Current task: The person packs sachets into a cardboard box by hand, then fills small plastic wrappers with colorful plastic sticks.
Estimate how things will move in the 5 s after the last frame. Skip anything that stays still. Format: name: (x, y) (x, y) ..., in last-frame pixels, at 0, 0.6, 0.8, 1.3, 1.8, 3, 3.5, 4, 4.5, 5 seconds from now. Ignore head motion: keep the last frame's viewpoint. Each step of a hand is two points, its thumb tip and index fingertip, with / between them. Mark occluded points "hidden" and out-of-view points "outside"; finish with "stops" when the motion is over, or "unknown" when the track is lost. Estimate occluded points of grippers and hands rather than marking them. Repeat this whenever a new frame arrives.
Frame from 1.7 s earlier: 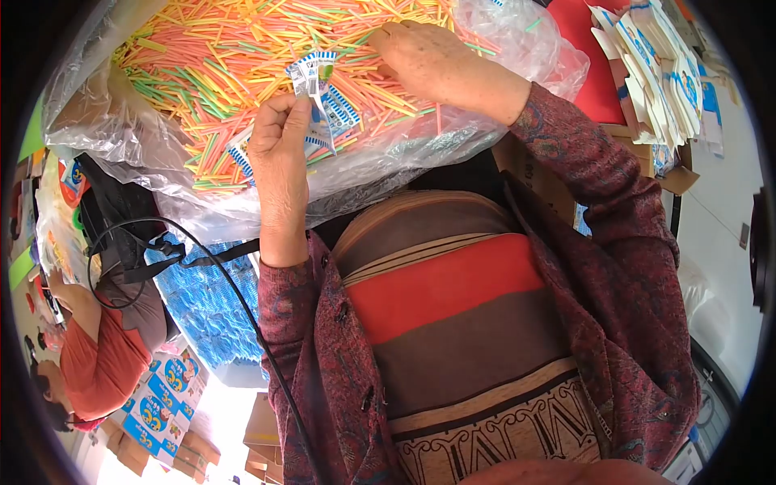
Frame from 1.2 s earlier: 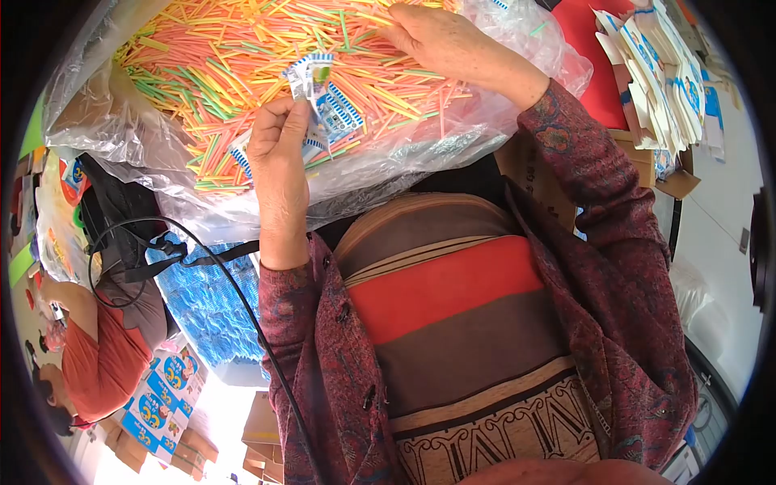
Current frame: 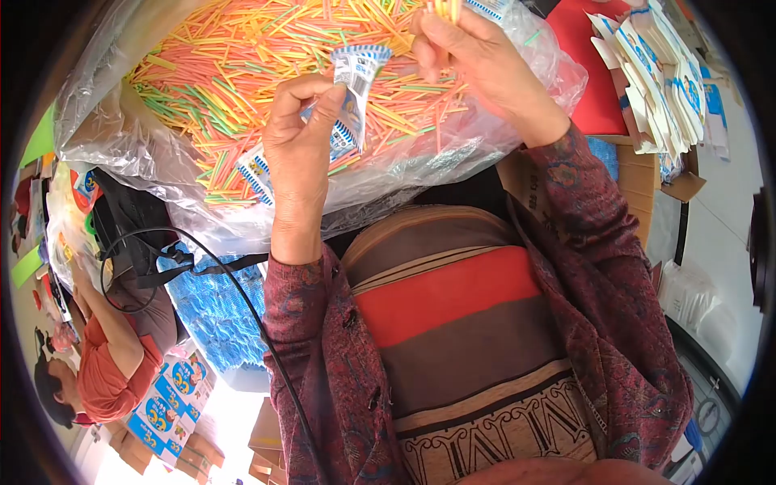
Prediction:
blue and white plastic wrapper: (355, 87) (381, 103) (375, 88) (399, 109) (403, 111) (404, 92) (412, 112) outside (482, 6) outside
blue and white plastic wrapper: (262, 169) (262, 169) (262, 169) (262, 169) (262, 169) (262, 169) (262, 169) (262, 169) (262, 169) (311, 142)
bunch of colorful plastic sticks: (446, 12) (430, 34) (414, 55) (464, 33) (445, 31) (398, 103) (417, 120) outside hidden hidden
left hand: (341, 94)/(335, 92) (359, 102)/(352, 97) (361, 105)/(358, 101) (385, 115)/(373, 109) (392, 111)/(380, 109) (397, 105)/(389, 92) (401, 105)/(403, 97) (301, 149)/(296, 140) (317, 138)/(300, 133) (302, 133)/(294, 129)
right hand: (425, 18)/(408, 42) (406, 43)/(392, 46) (399, 82)/(387, 69) outside (417, 45)/(376, 39) (409, 77)/(393, 47) (425, 95)/(414, 64) outside (444, 24)/outside (381, 107)/(367, 94)

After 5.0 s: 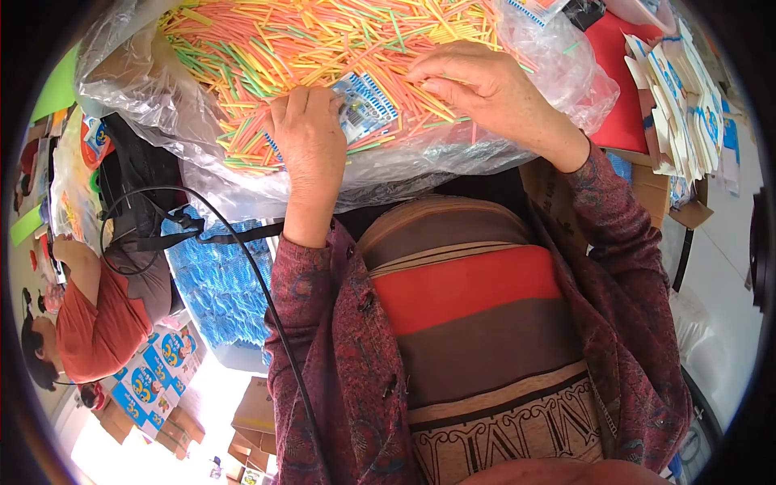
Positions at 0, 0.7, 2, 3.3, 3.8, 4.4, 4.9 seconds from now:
blue and white plastic wrapper: (354, 112) (357, 105) (350, 92) (374, 86) (436, 42) (327, 77) (330, 81)
bunch of colorful plastic sticks: hidden hidden hidden hidden outside (441, 42) (441, 37)
left hand: (337, 105)/(331, 99) (384, 96)/(360, 73) (329, 98)/(333, 96) (328, 94)/(336, 99) (382, 57)/(395, 48) (299, 86)/(311, 78) (303, 90)/(312, 83)
right hand: (429, 87)/(416, 73) (402, 58)/(389, 51) (458, 33)/(450, 20) (448, 41)/(449, 32) outside/(412, 0) (434, 53)/(438, 41) (432, 51)/(446, 47)

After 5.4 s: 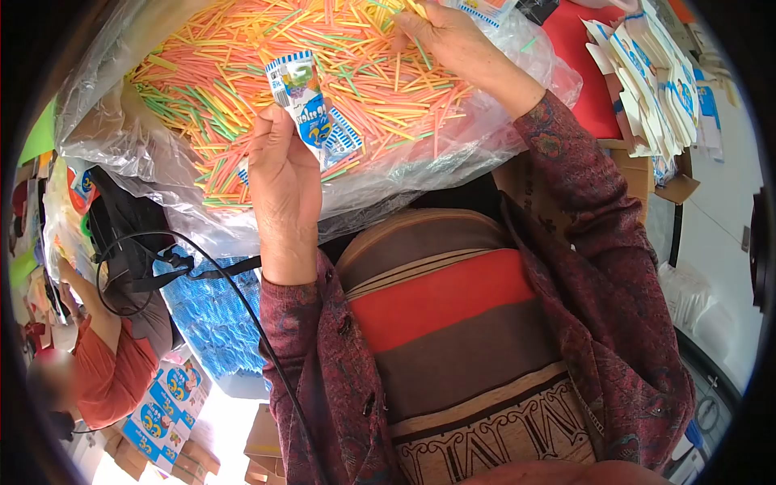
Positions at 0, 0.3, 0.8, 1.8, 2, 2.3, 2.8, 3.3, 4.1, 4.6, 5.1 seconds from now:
blue and white plastic wrapper: (301, 103) (320, 35) (375, 60) (384, 96) (376, 94) (382, 98) (391, 103) (395, 105) (401, 109) (397, 107) (397, 114)
bunch of colorful plastic sticks: (413, 15) (404, 30) (420, 38) (454, 29) (466, 30) (487, 27) (476, 37) (448, 56) (481, 51) (459, 62) (488, 53)
left hand: (275, 109)/(289, 101) (287, 49)/(300, 45) (335, 57)/(364, 37) (355, 99)/(357, 94) (350, 100)/(349, 94) (351, 99)/(347, 95) (360, 101)/(356, 97) (371, 101)/(366, 96) (369, 98)/(363, 89) (377, 101)/(368, 97) (376, 112)/(367, 109)
right hand: (388, 15)/(395, 29) (389, 46)/(394, 67) outside/(375, 6) outside outside/(430, 7) (469, 44)/(446, 30) (446, 41)/(434, 38) (421, 72)/(407, 55) (453, 47)/(432, 48) (432, 86)/(418, 65) (478, 25)/(443, 35)

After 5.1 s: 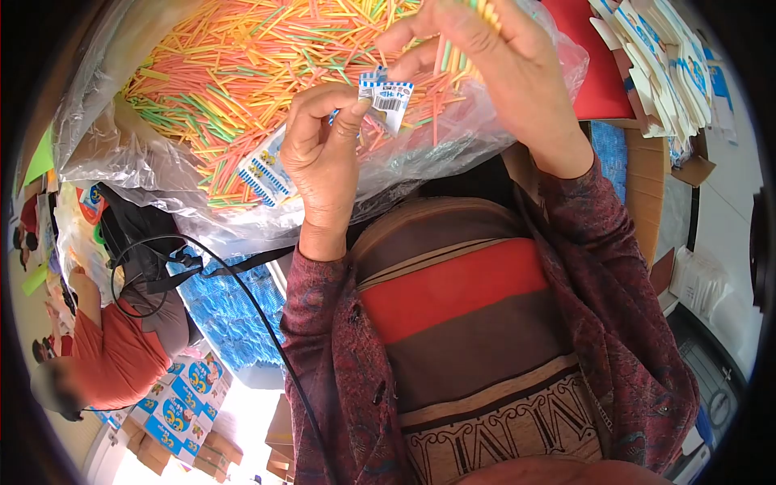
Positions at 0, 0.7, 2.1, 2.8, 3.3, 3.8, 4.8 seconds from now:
blue and white plastic wrapper: (386, 103) (399, 109) (379, 88) (384, 109) (382, 112) (375, 111) (391, 126)
bunch of colorful plastic sticks: (467, 30) (425, 50) (442, 67) (438, 90) (429, 90) (431, 93) (408, 73)
left hand: (364, 104)/(354, 102) (380, 112)/(368, 106) (372, 101)/(362, 99) (385, 109)/(374, 93) (371, 109)/(364, 101) (358, 111)/(346, 109) (365, 122)/(354, 115)
right hand: (450, 1)/(417, 16) (433, 0)/(385, 11) (398, 83)/(393, 51) (400, 111)/(390, 91) (398, 110)/(387, 83) (400, 112)/(373, 72) (390, 36)/(372, 71)

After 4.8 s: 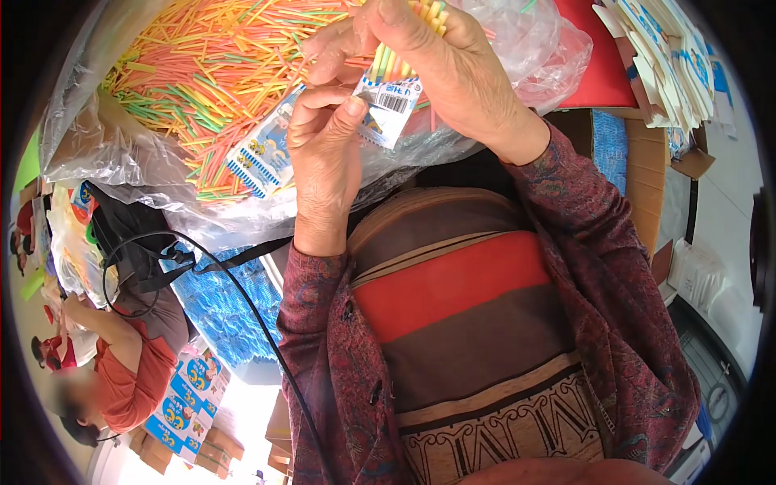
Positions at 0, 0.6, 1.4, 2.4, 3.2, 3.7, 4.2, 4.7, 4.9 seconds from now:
blue and white plastic wrapper: (387, 107) (372, 95) (366, 61) outside outside stops
blue and white plastic wrapper: (267, 150) (267, 150) (267, 150) (267, 150) (297, 120) (273, 122) (357, 140) (368, 164) (356, 160)
bunch of colorful plastic sticks: (406, 44) (367, 105) (371, 66) hidden hidden hidden hidden hidden hidden
left hand: (358, 105)/(347, 97) (342, 95)/(335, 88) (363, 86)/(356, 65) (509, 467)/(444, 410) (302, 125)/(282, 115) (289, 121)/(277, 112) (358, 151)/(348, 131) (367, 149)/(361, 141) (352, 148)/(346, 144)
right hand: (385, 2)/(365, 44) (379, 17)/(330, 14) (387, 70)/(377, 55) outside (347, 89)/(336, 83) (321, 107)/(328, 106) (378, 133)/(375, 126) (372, 131)/(386, 130) (366, 122)/(386, 128)

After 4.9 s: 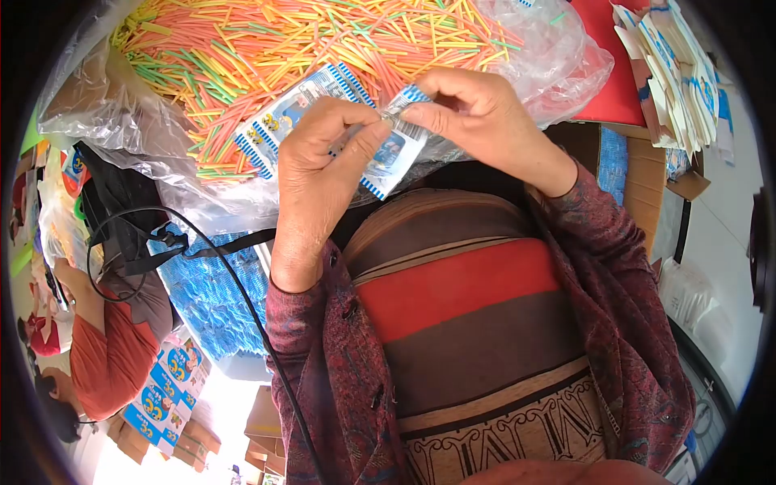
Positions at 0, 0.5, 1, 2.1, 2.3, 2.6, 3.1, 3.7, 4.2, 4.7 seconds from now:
blue and white plastic wrapper: (393, 143) (325, 104) (320, 103) (303, 87) (318, 81) (371, 15) (371, 16) (323, 21) (311, 48) (318, 50)
bunch of colorful plastic sticks: hidden hidden hidden outside outside (400, 29) (446, 10) outside (422, 26) (425, 26)
left hand: (382, 132)/(376, 128) (307, 102)/(305, 104) (302, 103)/(302, 103) (281, 98)/(284, 91) (299, 79)/(301, 70) (331, 8)/outside (334, 11)/outside (287, 19)/outside (274, 45)/(304, 26) (284, 51)/(307, 35)
right hand: (403, 106)/(419, 117) (382, 68)/(398, 45) (384, 64)/(385, 45) (404, 0)/(414, 12) outside/(419, 5) (390, 40)/(391, 28) outside outside (431, 57)/(430, 35) (427, 49)/(433, 35)

